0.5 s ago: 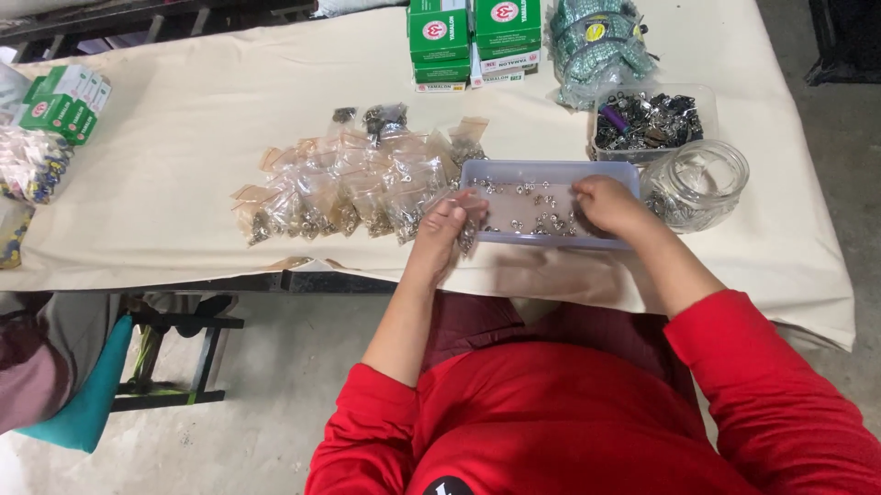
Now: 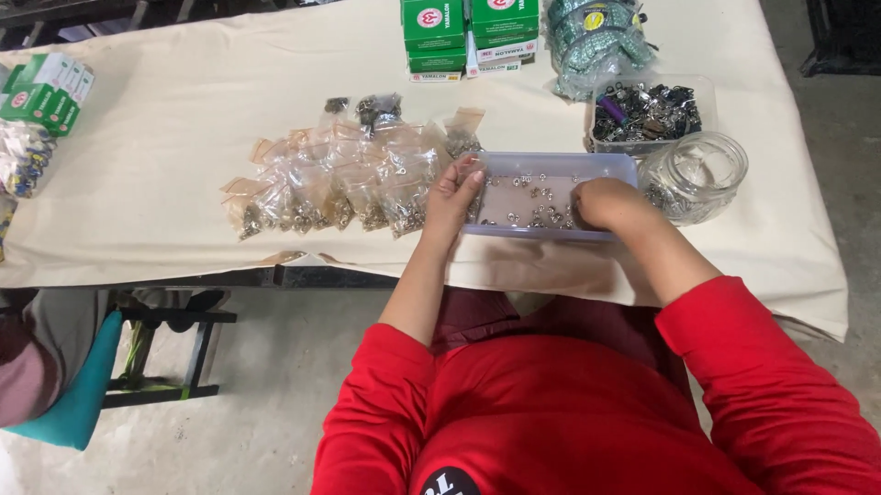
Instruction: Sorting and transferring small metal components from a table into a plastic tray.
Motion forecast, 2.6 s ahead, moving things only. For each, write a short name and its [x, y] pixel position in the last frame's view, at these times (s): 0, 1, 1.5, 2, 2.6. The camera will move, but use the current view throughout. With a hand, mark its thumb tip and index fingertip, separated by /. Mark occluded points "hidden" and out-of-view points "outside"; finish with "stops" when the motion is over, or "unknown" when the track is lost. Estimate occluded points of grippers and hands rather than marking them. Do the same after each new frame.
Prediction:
small clear plastic bag: [474, 199] [488, 204] [487, 206] [493, 204] [521, 201]
left hand: [481, 173]/[474, 152] [498, 180]/[493, 162] [495, 176]/[489, 160] [509, 176]/[501, 159] [527, 213]/[524, 179]
right hand: [578, 203]/[576, 202] [561, 227]/[577, 234] [536, 225]/[531, 212] [556, 225]/[552, 198] [554, 199]/[553, 190]

